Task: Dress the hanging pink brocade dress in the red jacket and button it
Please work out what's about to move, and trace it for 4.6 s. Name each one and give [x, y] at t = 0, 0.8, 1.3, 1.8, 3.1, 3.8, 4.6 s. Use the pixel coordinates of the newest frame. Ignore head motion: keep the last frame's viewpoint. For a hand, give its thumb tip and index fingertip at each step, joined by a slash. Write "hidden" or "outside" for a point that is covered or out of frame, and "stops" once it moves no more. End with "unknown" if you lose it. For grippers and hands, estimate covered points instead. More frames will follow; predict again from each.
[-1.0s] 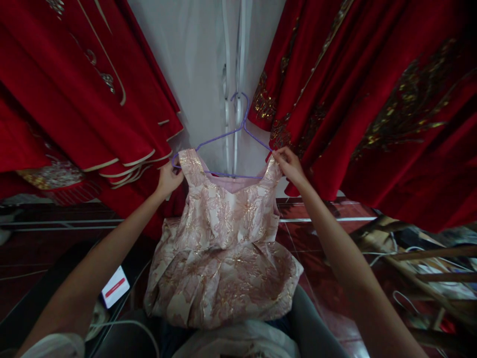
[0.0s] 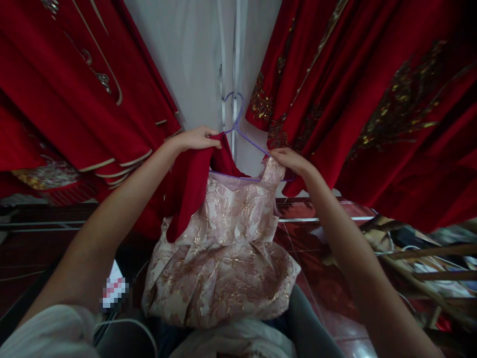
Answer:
pink brocade dress: [226, 246] [219, 255] stops
small red jacket with jeweled buttons: [194, 177] [204, 173] [215, 167] [233, 167] [228, 178] stops
left hand: [222, 147]/[219, 148] [218, 154]/[211, 159] [216, 154]/[212, 158] [220, 158]/[218, 159] [226, 181]/[220, 173] [226, 183]/[227, 180] [223, 191]/[225, 176]
right hand: [263, 150]/[274, 161] [238, 162]/[242, 159] [280, 151]/[277, 145] [289, 173]/[283, 167] [233, 187]/[237, 172] [230, 177]/[228, 172] [231, 198]/[238, 168]

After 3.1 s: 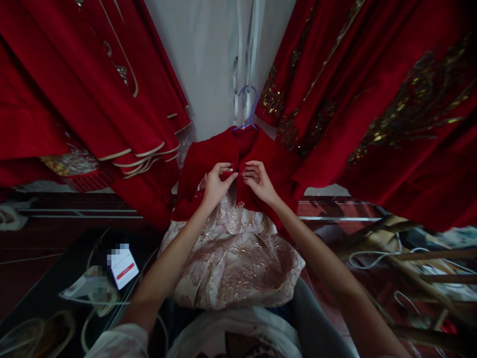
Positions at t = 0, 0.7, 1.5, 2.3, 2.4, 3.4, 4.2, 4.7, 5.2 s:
small red jacket with jeweled buttons: [238, 171] [237, 173] [238, 172] [237, 174] [238, 178] [236, 181] stops
left hand: [236, 174]/[231, 166] [236, 176]/[238, 173] [233, 183]/[235, 169] [224, 197]/[226, 192] [236, 206]/[239, 198] [212, 184]/[208, 177] [213, 181]/[214, 177] [214, 180]/[213, 178] [216, 209]/[220, 201]
right hand: [244, 180]/[248, 166] [241, 169]/[239, 165] [241, 190]/[250, 161] [293, 166]/[292, 166] [281, 162]/[278, 168] [215, 183]/[217, 179] [220, 181]/[218, 177] [220, 181]/[217, 178] [229, 210]/[229, 203]

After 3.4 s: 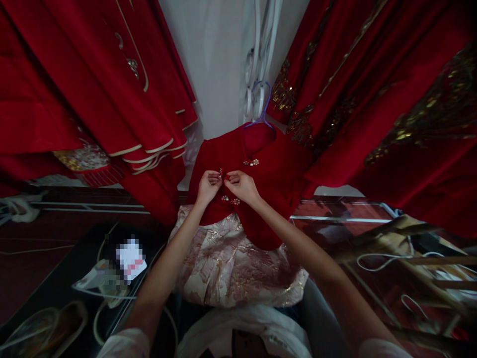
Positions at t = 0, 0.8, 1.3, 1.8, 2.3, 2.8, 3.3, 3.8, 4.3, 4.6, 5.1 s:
left hand: [222, 181]/[217, 175] [223, 178]/[223, 174] [224, 178]/[223, 175] [225, 207]/[230, 199] [228, 205]/[228, 201] [225, 206]/[226, 200] [226, 206]/[226, 200] [219, 192]/[221, 185] [226, 175]/[227, 173] [228, 175]/[228, 173] [229, 205]/[230, 203]
right hand: [225, 181]/[227, 177] [230, 179]/[228, 175] [230, 179]/[226, 176] [239, 208]/[239, 201] [234, 205]/[236, 203] [231, 202]/[229, 200] [231, 201]/[228, 199] [239, 202]/[237, 195] [249, 199]/[246, 194] stops

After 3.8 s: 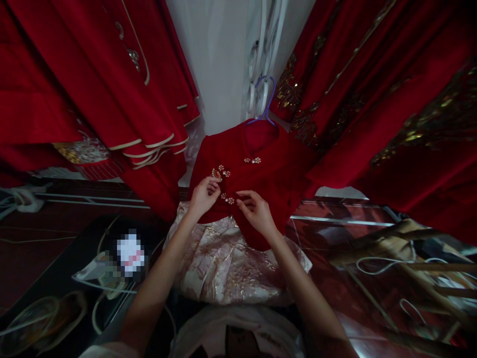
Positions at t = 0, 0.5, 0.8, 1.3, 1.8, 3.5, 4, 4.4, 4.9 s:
pink brocade dress: [231, 247] [231, 247] [231, 247] [231, 247] [231, 247] [231, 247] [231, 247] [231, 247] [243, 230]
small red jacket with jeweled buttons: [247, 180] [248, 178] [249, 178] [248, 178] [250, 179] [255, 174] [259, 148] [263, 157] [209, 185]
left hand: [219, 189]/[221, 182] [226, 172]/[227, 170] [228, 172]/[228, 170] [228, 203]/[229, 201] [235, 195]/[234, 194] unknown
right hand: [238, 200]/[237, 193] [249, 197]/[245, 192] [248, 198]/[244, 193] [248, 199]/[244, 195] [248, 199]/[244, 196] [256, 151]/[274, 146] [299, 139]/[304, 143] [300, 138]/[306, 154] [314, 147]/[315, 150]

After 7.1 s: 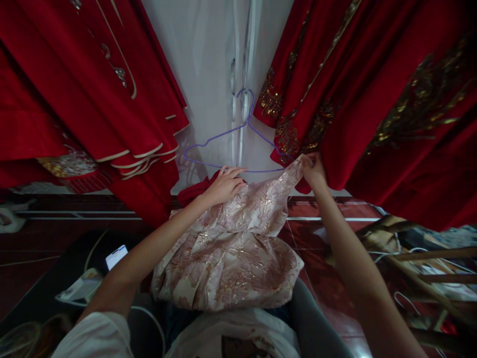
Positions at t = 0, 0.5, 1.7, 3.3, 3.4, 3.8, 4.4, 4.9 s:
small red jacket with jeweled buttons: [194, 190] [194, 190] [194, 190] hidden hidden [174, 175] [202, 180] [201, 174]
left hand: [244, 185]/[243, 188] [246, 185]/[246, 188] [179, 163]/[180, 163] unknown
right hand: [303, 155]/[306, 159] [303, 154]/[303, 158] [287, 142]/[288, 147] [281, 147]/[283, 152] [281, 147]/[283, 152] [283, 145]/[284, 152] [278, 144]/[288, 155] [241, 164]/[239, 161]

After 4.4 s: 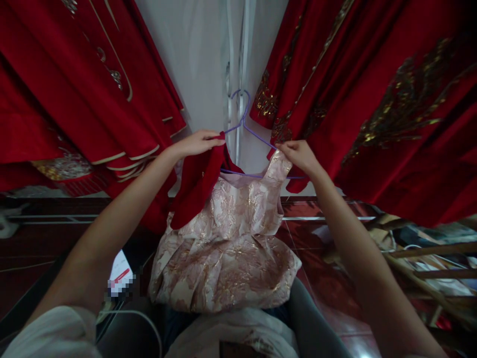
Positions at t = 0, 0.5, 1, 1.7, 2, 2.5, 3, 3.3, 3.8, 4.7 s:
small red jacket with jeweled buttons: [198, 181] [197, 175] [197, 174] [222, 161] [225, 161] [229, 162] [231, 172] stops
purple clothes hanger: [241, 136] [238, 135] [234, 135] [238, 133] [236, 134] [236, 127] stops
left hand: [224, 143]/[220, 144] [217, 148]/[216, 148] [215, 147]/[217, 149] [219, 151]/[216, 154] [221, 154]/[219, 155] [224, 163]/[221, 157] [229, 177]/[232, 175] [226, 178]/[227, 173] [227, 181]/[228, 173] [235, 177]/[236, 177]
right hand: [274, 146]/[283, 156] [237, 165]/[235, 162] [235, 164]/[233, 168] [285, 146]/[281, 140] [305, 154]/[301, 145] [272, 160]/[276, 152] [233, 168]/[235, 164] [237, 177]/[240, 167] [235, 173]/[237, 168] [236, 172]/[237, 164]

